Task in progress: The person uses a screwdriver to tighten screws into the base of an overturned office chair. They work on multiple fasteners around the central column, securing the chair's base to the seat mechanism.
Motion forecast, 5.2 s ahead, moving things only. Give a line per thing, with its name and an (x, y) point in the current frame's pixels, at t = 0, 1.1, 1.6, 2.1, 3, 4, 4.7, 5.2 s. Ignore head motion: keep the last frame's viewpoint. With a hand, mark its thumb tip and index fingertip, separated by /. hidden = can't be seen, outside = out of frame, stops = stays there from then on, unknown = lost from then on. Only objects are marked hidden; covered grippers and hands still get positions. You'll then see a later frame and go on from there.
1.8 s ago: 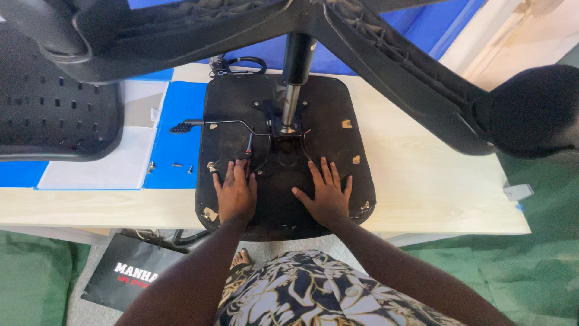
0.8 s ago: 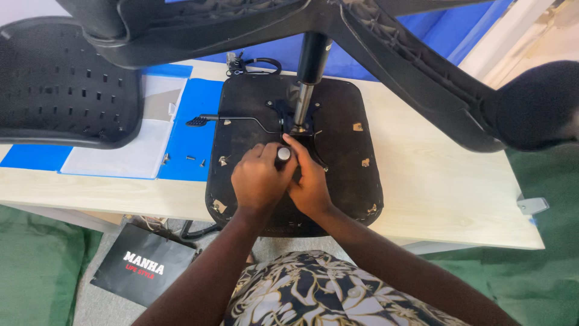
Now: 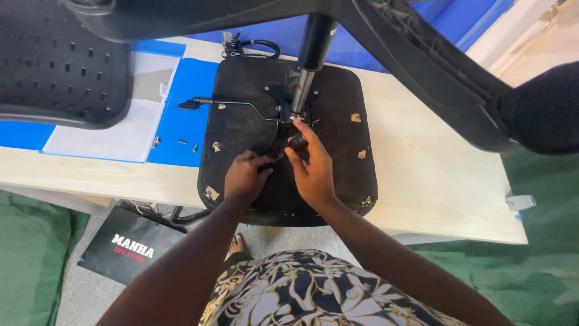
screwdriver with red and black handle: (292, 146) (286, 136) (285, 137) (284, 136) (281, 134) (283, 134) (280, 141) (274, 142)
right hand: (287, 151)/(296, 123) (285, 133)/(294, 107) (290, 122)/(290, 106) (283, 120)/(286, 98) (283, 118)/(279, 115) (279, 118)/(280, 122) (281, 143)/(291, 133) (263, 139)/(277, 117)

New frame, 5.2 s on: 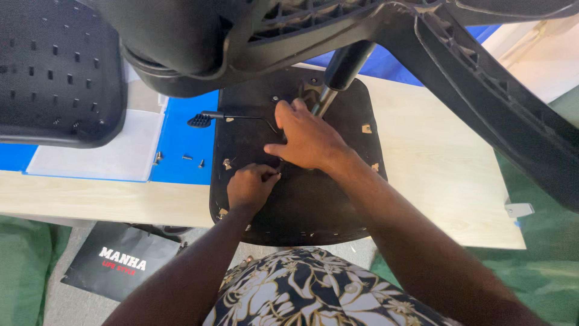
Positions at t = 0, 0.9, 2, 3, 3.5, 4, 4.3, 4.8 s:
screwdriver with red and black handle: (285, 152) (292, 146) stops
right hand: (274, 150)/(288, 127) (291, 135)/(296, 121) (304, 135)/(302, 122) (291, 142)/(293, 128) stops

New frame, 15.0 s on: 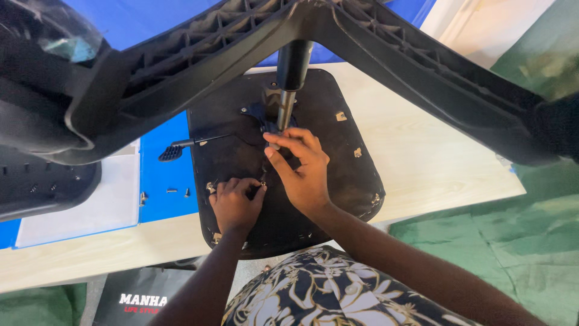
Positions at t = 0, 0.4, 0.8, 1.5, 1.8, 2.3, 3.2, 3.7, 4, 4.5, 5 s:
right hand: (269, 151)/(269, 134) (268, 154)/(268, 139) (276, 149)/(272, 134) (276, 149)/(270, 134) (268, 153)/(266, 138) (266, 156)/(267, 140) (277, 152)/(272, 135) (276, 152)/(267, 137) (266, 157)/(265, 143) (262, 160)/(263, 145) (259, 162)/(258, 147)

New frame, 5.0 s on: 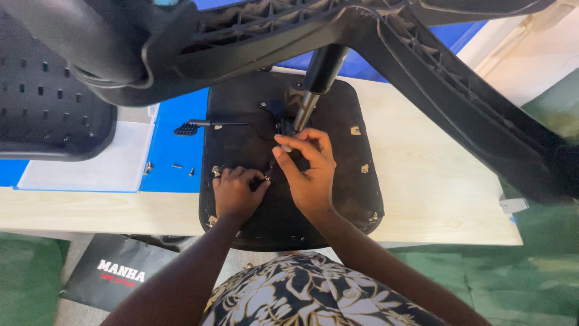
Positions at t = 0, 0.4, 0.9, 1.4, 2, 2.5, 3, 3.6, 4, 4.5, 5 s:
right hand: (277, 152)/(279, 137) (286, 147)/(281, 131) (285, 147)/(281, 133) (285, 148)/(281, 131) (278, 151)/(277, 137) (280, 151)/(275, 137) (285, 147)/(278, 133) (284, 146)/(281, 131) (286, 143)/(282, 128) stops

